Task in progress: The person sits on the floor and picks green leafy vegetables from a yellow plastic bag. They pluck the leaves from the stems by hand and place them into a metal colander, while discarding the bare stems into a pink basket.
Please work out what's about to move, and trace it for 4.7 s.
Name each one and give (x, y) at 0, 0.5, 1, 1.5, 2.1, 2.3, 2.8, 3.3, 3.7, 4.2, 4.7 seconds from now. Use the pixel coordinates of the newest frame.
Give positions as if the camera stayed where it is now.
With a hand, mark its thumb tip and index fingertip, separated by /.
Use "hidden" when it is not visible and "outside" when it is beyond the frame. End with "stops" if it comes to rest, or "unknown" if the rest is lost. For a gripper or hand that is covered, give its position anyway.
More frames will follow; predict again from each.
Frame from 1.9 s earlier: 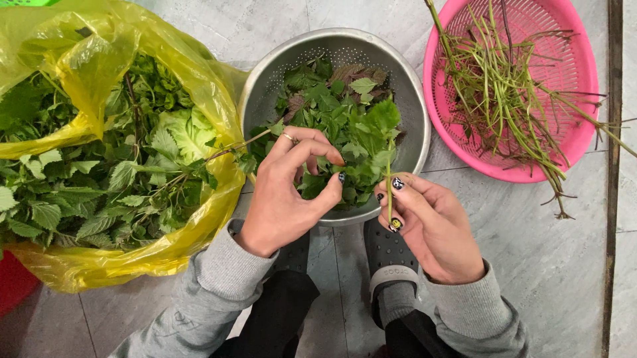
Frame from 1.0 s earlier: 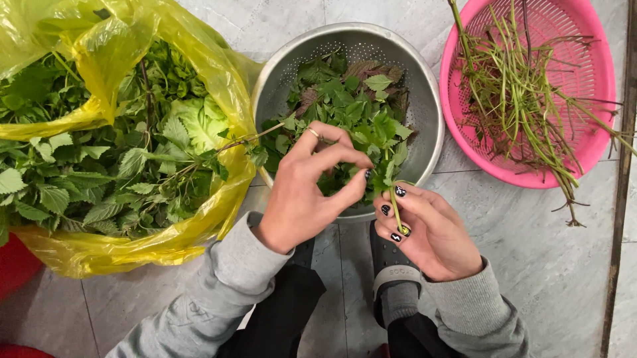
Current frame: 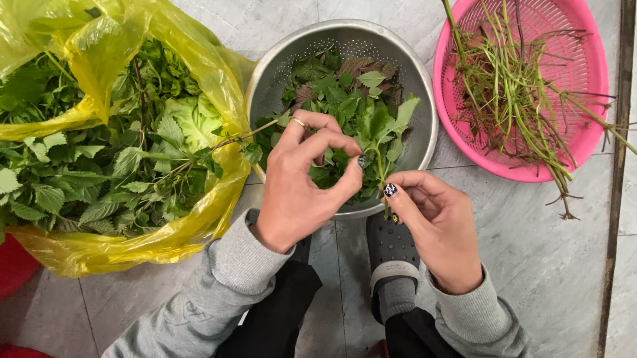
short green herb sprig: (380, 161) (378, 164) (364, 174) (395, 170) (419, 156) (418, 155) (412, 156) (406, 153) (417, 145) (418, 147) (468, 133)
left hand: (355, 160)/(357, 153) (335, 149)/(339, 136) (344, 141)/(347, 137) (310, 113)/(313, 99) (342, 171)/(350, 153) (341, 157)/(346, 150) (330, 170)/(332, 155) (340, 140)/(340, 138) (361, 153)/(369, 150) (373, 165)/(376, 160) (347, 157)/(349, 138)
right hand: (389, 190)/(384, 186) (389, 192)/(388, 191) (385, 204)/(381, 198) (405, 191)/(403, 183) (422, 177)/(412, 175) (422, 177)/(410, 176) (414, 179)/(403, 178) (409, 178)/(399, 174) (412, 169)/(402, 166) (414, 174)/(405, 171) (463, 169)/(461, 149)

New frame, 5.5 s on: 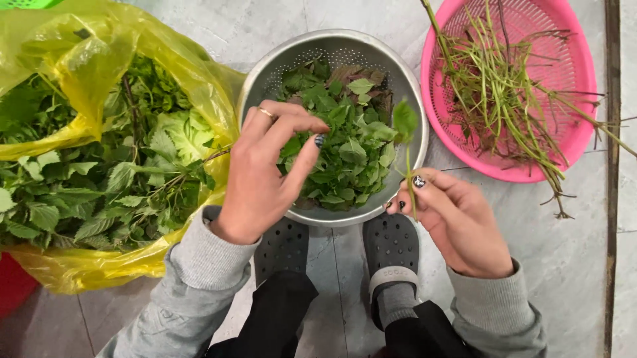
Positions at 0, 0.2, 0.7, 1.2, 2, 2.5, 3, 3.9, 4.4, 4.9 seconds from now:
short green herb sprig: (408, 159) (394, 168) (379, 186) (379, 183) (375, 183) (401, 180) hidden hidden hidden hidden
large branching herb sprig with brown stem: (174, 179) (174, 179) (174, 179) (174, 179) (174, 179) (174, 179) (174, 179) (110, 212) (111, 218) (69, 200)
left hand: (314, 139)/(320, 129) (326, 144)/(328, 130) (371, 173)/(360, 163) (356, 169)/(350, 163) (341, 168)/(345, 163) (328, 156)/(328, 120) (202, 132)/(204, 125) (219, 192)/(220, 171) (221, 206)/(221, 189) (250, 342)/(267, 321)
right hand: (418, 188)/(405, 185) (406, 195)/(392, 191) (395, 208)/(385, 205) (404, 201)/(394, 199) (404, 199)/(393, 198) (420, 192)/(410, 186) (481, 154)/(492, 128) (294, 187)/(285, 155) (268, 214)/(273, 214) (279, 204)/(283, 219)

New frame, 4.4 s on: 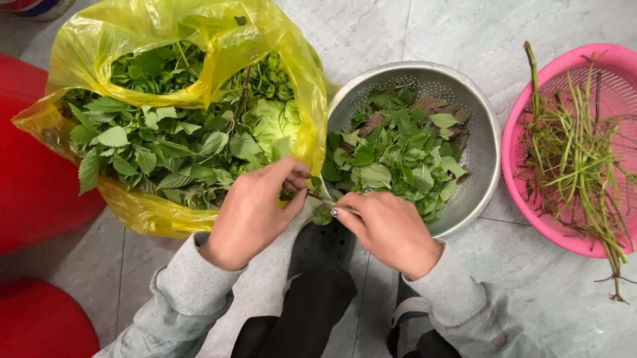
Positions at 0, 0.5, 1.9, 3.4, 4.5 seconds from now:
large branching herb sprig with brown stem: (211, 177) (193, 154) (549, 123) (514, 141) (515, 131)
left hand: (303, 194)/(309, 178) (384, 315)/(392, 303) (463, 208)/(467, 195) (448, 215)/(451, 206) (445, 180)/(444, 197)
right hand: (340, 212)/(340, 214) (362, 206)/(359, 221) (460, 241)/(451, 232) (449, 241)/(446, 230) (459, 237)/(437, 234)

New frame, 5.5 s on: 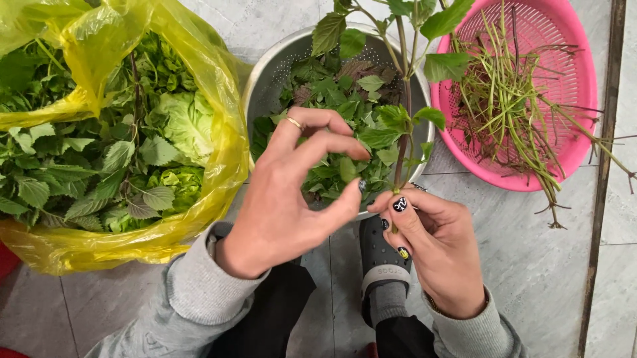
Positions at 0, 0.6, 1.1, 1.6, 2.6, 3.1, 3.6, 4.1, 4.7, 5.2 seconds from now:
large branching herb sprig with brown stem: (406, 80) (392, 84) (384, 90) (376, 90) (365, 92) (369, 90) (370, 90) (366, 91) (369, 92) (378, 88)
left hand: (357, 185)/(359, 155) (351, 167)/(357, 159) (367, 174)/(368, 161) (354, 163)/(356, 157) (368, 166)/(361, 162) (367, 173)/(361, 170) (366, 175)/(362, 153) (372, 174)/(371, 164) (371, 172)/(363, 170) (365, 183)/(356, 179)
right hand: (395, 202)/(377, 207) (391, 204)/(371, 214) (391, 205)/(368, 222) (391, 205)/(368, 223) (399, 201)/(387, 233) (403, 202)/(388, 232) (404, 203)/(386, 230) (404, 204)/(387, 233) (407, 207)/(394, 238) (414, 205)/(399, 236)

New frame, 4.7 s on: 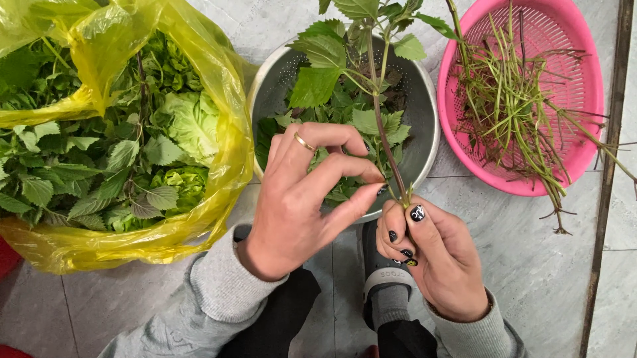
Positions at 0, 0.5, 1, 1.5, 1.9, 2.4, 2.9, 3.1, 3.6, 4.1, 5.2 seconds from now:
large branching herb sprig with brown stem: (376, 94) (385, 91) (380, 94) (380, 98) (377, 105) (374, 107) (373, 108) (383, 104) (377, 106) (384, 103) (374, 98)
left hand: (377, 175)/(369, 173) (371, 186)/(362, 182) (377, 180)/(370, 173) (381, 189)/(378, 180) (388, 195)/(386, 191) (386, 200)/(391, 188) (376, 190)/(371, 187) (370, 186)/(375, 176) (374, 201)/(379, 188) (365, 187)/(370, 175) (361, 158)/(357, 158)
right hand: (414, 211)/(399, 242) (420, 209)/(404, 240) (415, 210)/(400, 241) (424, 202)/(414, 233) (416, 203)/(399, 208) (415, 205)/(407, 219) (410, 202)/(403, 213) (415, 200)/(399, 200) (412, 200)/(410, 218) (415, 198)/(398, 193) (420, 192)/(405, 213)

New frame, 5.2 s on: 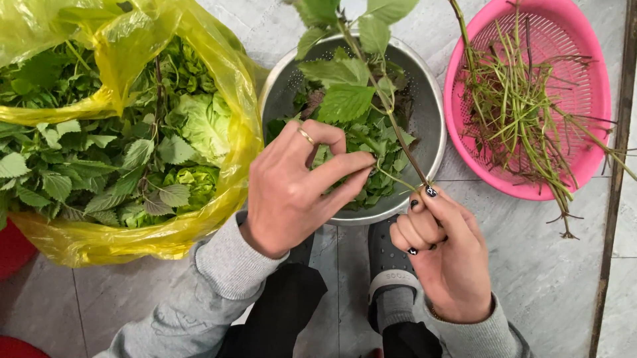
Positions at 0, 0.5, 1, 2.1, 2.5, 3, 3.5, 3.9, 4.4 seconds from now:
large branching herb sprig with brown stem: (383, 99) (383, 103) (389, 103) (383, 106) (383, 107) (359, 104) (444, 123) (446, 133) (429, 126)
left hand: (370, 157)/(366, 157) (359, 167)/(361, 158) (368, 175)/(368, 156) (363, 162)/(375, 153) (359, 169)/(365, 157) (372, 155)/(375, 150) (391, 212)/(394, 205) (377, 177)/(363, 164) (366, 167)/(371, 158)
right hand: (426, 192)/(412, 212) (423, 192)/(412, 214) (427, 193)/(416, 214) (422, 194)/(414, 217) (421, 194)/(415, 217) (399, 206)/(390, 214) (403, 195)/(398, 198) (409, 202)/(408, 202) (398, 202)/(394, 201)

